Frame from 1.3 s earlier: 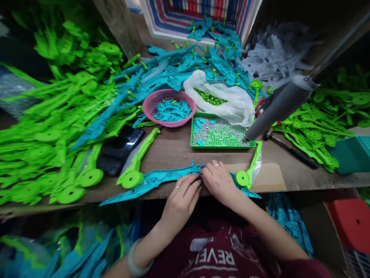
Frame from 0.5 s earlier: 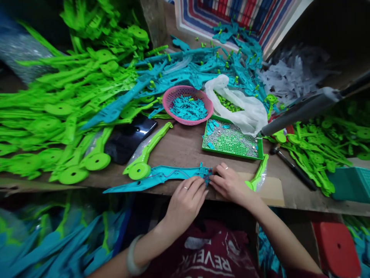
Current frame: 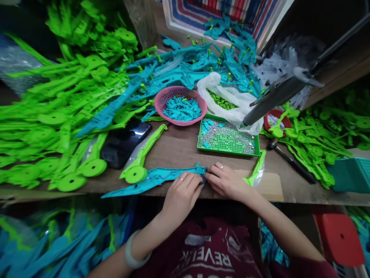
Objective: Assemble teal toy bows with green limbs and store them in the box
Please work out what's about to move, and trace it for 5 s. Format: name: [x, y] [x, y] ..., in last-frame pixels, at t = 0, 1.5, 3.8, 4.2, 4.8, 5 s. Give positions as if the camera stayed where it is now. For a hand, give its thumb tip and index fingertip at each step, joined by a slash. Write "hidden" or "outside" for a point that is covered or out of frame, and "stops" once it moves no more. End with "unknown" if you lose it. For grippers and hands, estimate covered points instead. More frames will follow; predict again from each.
teal bow half shell, smooth outer side: hidden hidden [233, 5] outside [181, 138] [200, 184]
right hand: [208, 182]/[205, 178] [212, 183]/[206, 180] [237, 33]/[243, 30] [247, 13]/[249, 15] [219, 163]/[201, 155] [220, 208]/[203, 178]

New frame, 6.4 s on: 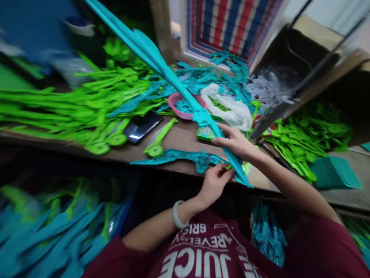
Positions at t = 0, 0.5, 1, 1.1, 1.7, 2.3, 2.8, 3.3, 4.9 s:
teal bow half shell, smooth outer side: [202, 117] [202, 156] [202, 157] [204, 158] [202, 157] [201, 158] [207, 165] [211, 160] [207, 160]
gray electric screwdriver: [269, 120] [269, 120] [269, 120] [269, 120] [269, 120] [269, 120] [269, 120] [244, 94] [227, 151]
left hand: [236, 171]/[234, 170] [204, 205]/[207, 200] [196, 205]/[200, 201] [195, 205]/[200, 201] [209, 190]/[213, 186] [210, 177]/[213, 160] [208, 174]/[216, 164] [210, 172]/[219, 161] [205, 172]/[214, 173]
right hand: [211, 141]/[207, 127] [219, 162]/[211, 145] [216, 165]/[217, 156] [215, 167]/[218, 158] [216, 161]/[220, 155] [225, 162]/[229, 154] [247, 167]/[243, 159] [228, 113]/[232, 108] [198, 164]/[199, 162]

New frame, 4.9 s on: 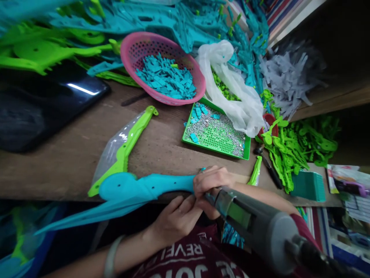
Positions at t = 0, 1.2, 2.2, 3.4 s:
teal bow half shell, smooth outer side: [198, 184] [216, 194] [203, 188] [222, 199]
gray electric screwdriver: [254, 222] hidden hidden [293, 125]
green limb with clear blade: [256, 171] [256, 171] [256, 171] [237, 183]
green limb with clear blade: [123, 148] [123, 148] [123, 148] [178, 150]
left hand: [195, 210]/[207, 206] [229, 197]/[231, 185] [207, 207]/[218, 192] [232, 205]/[229, 201]
right hand: [187, 207]/[187, 196] [339, 228]/outside unknown

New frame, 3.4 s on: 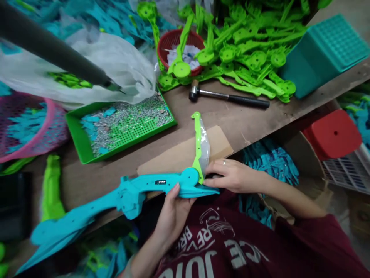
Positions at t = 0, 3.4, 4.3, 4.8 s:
teal bow half shell, smooth outer side: [131, 196] [98, 182] [67, 219] [56, 218]
green limb with clear blade: [201, 147] [200, 146] [187, 159] [187, 159]
green limb with clear blade: [51, 189] hidden outside outside
right hand: [212, 183]/[204, 184] [189, 190]/[192, 165] [157, 135]/[160, 138] [122, 127]/[125, 131]

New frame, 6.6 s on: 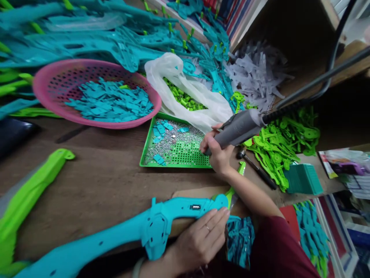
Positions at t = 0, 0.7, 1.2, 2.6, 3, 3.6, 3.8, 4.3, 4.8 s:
teal bow half shell, smooth outer side: [156, 226] [163, 219] [164, 218] [157, 220] [157, 220] [156, 219] [158, 218] [158, 218] [159, 207]
gray electric screwdriver: [235, 131] [301, 219] hidden [245, 130] [312, 219] [306, 205] [303, 199] [282, 150] [247, 136]
small teal battery cover: hidden hidden hidden hidden hidden hidden hidden [189, 133] [194, 202]
left hand: [222, 237]/[226, 227] [221, 236]/[225, 234] [224, 236]/[229, 234] [224, 239]/[224, 230] [221, 236]/[223, 233] [224, 239]/[222, 240] [210, 204]/[211, 200] [187, 135]/[189, 137] [186, 215]/[198, 208]
right hand: [207, 137]/[215, 129] [252, 213]/[261, 195] unknown

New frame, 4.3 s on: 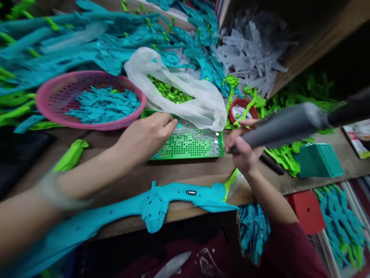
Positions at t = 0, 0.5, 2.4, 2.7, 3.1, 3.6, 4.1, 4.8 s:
teal bow half shell, smooth outer side: [154, 205] [154, 196] [155, 200] [155, 203] [155, 208] [159, 207] [160, 211] [157, 210]
gray electric screwdriver: [277, 129] [239, 120] [235, 117] [235, 118] [266, 146] [205, 216] [204, 168] [204, 128]
small teal battery cover: [177, 125] [189, 190] [192, 198] [192, 196] [187, 195] stops
left hand: [168, 127]/[176, 129] [177, 201]/[191, 195] [189, 201]/[191, 195] [183, 210]/[194, 195] [193, 220]/[198, 201] [196, 223]/[201, 213] [194, 219]/[199, 212] [194, 211]/[204, 198]
right hand: [234, 141]/[238, 128] [212, 130]/[213, 121] [210, 132]/[211, 123] [209, 132]/[213, 121] [218, 152]/[224, 135] [168, 214]/[169, 185] unknown

